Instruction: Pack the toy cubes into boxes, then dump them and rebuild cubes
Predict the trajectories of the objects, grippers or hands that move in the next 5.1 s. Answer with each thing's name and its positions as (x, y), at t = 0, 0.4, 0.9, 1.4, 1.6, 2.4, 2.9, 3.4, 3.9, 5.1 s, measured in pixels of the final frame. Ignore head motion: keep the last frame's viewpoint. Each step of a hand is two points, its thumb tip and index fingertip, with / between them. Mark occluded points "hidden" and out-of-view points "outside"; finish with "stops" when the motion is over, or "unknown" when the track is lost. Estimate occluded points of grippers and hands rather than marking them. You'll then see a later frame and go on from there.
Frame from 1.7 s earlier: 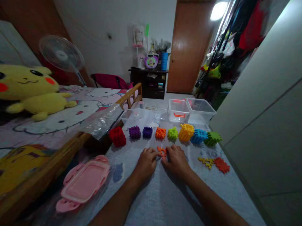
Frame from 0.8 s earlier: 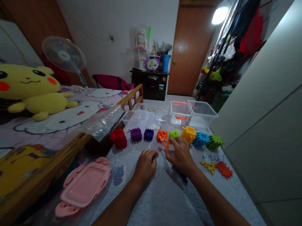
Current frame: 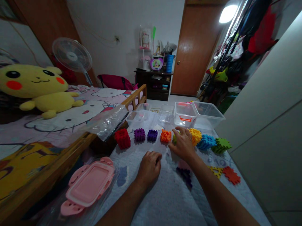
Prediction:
dark purple triangular puzzle piece: (185, 175) (184, 173) (187, 172) (180, 171) (177, 172) (177, 172) (174, 171) (152, 138) (156, 132) hidden
left hand: (158, 161)/(163, 160) (158, 162)/(163, 161) (160, 163)/(164, 161) (172, 172)/(174, 162) (174, 177)/(175, 166) (170, 178)/(171, 170) (169, 174)/(170, 164) (155, 140)/(150, 136) (155, 134)/(151, 132) (166, 163)/(166, 157)
right hand: (171, 141)/(171, 132) (181, 177)/(180, 167) (189, 175)/(184, 169) (179, 174)/(175, 166) (176, 174)/(175, 169) (181, 175)/(175, 164) (179, 172)/(175, 160) (179, 174)/(175, 166) (180, 174)/(174, 169) (183, 169)/(178, 170)

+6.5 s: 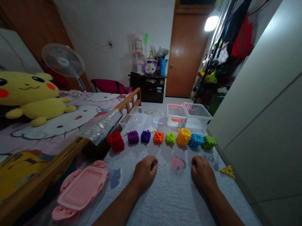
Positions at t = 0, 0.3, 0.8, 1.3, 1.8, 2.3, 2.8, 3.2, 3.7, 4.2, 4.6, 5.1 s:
right hand: (196, 165)/(193, 165) (209, 164)/(209, 163) (202, 162)/(203, 162) (197, 160)/(195, 159) (197, 160)/(195, 159) (197, 159)/(195, 159) (197, 159)/(195, 159) (197, 159)/(195, 159) (197, 159)/(195, 159) (196, 159)/(195, 159) (196, 159)/(195, 159) (196, 162)/(193, 162)

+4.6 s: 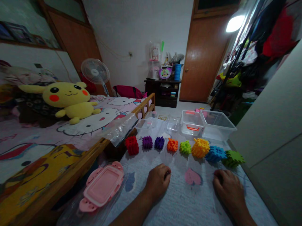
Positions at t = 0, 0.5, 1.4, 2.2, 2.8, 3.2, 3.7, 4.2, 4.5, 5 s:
left hand: (168, 176)/(171, 177) (168, 176)/(171, 177) (167, 176)/(171, 178) (167, 176)/(171, 178) (167, 176)/(171, 177) (167, 176)/(171, 178) (169, 178)/(172, 177) (164, 179)/(166, 172) (164, 171)/(167, 166) (149, 162)/(150, 156)
right hand: (216, 176)/(214, 176) (216, 180)/(212, 180) (214, 179)/(210, 179) (213, 178)/(209, 178) (213, 178)/(209, 177) (213, 178)/(209, 177) (212, 178)/(209, 176) (212, 177)/(209, 177) (213, 178)/(210, 175) (203, 183)/(199, 184)

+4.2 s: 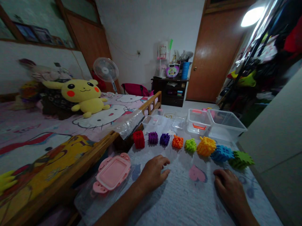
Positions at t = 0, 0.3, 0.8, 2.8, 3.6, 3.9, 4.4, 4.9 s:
small clear plastic box: (150, 122) (150, 122) (150, 122) (150, 122) (150, 122) (151, 122) (151, 122) (161, 131)
left hand: (168, 172)/(171, 166) (169, 165)/(171, 160) (155, 155)/(156, 150) unknown
right hand: (216, 176)/(213, 175) (218, 176)/(215, 173) (207, 180)/(203, 181) (198, 177)/(196, 180) (156, 128)/(155, 122) (153, 126)/(153, 124) (153, 125)/(152, 126) (169, 133)/(166, 132)

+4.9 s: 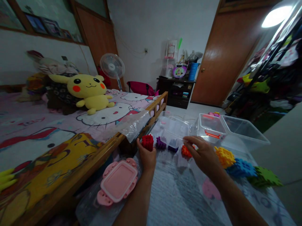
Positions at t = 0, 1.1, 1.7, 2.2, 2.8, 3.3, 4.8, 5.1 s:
stack of red puzzle pieces: (148, 143) (149, 144) (148, 146) (149, 145) (151, 144) (168, 147) (191, 182) (189, 172)
small clear plastic box: (174, 138) (182, 180) (188, 189) stops
left hand: (153, 147)/(138, 138) (158, 151)/(141, 139) (149, 147)/(143, 126) (148, 151)/(150, 133) (153, 144)/(151, 139) (165, 154)/(169, 141) (183, 188)/(186, 179) (178, 178)/(184, 168)
right hand: (185, 142)/(180, 141) (196, 188)/(189, 184) (206, 190)/(204, 177) (203, 189)/(201, 179) (204, 190)/(200, 181) stops

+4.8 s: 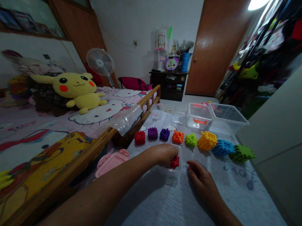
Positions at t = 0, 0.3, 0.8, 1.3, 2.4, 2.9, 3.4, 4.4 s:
stack of red puzzle pieces: (175, 162) (170, 152) (140, 132) (141, 135) (137, 134) stops
small clear plastic box: (170, 173) (170, 173) (170, 173) (170, 173) (170, 173) (168, 161) stops
left hand: (171, 168)/(174, 161) (165, 160)/(171, 152) (140, 137)/(142, 129) (140, 141)/(144, 131) (156, 136)/(155, 127) (173, 173)/(152, 142) (173, 176)/(158, 144) (172, 176)/(158, 144)
right hand: (189, 169)/(186, 164) (189, 169)/(186, 164) (189, 169)/(186, 164) (188, 169)/(186, 164) (189, 166)/(186, 162) (176, 143)/(176, 126) (173, 142)/(171, 131) (176, 139)/(173, 130)

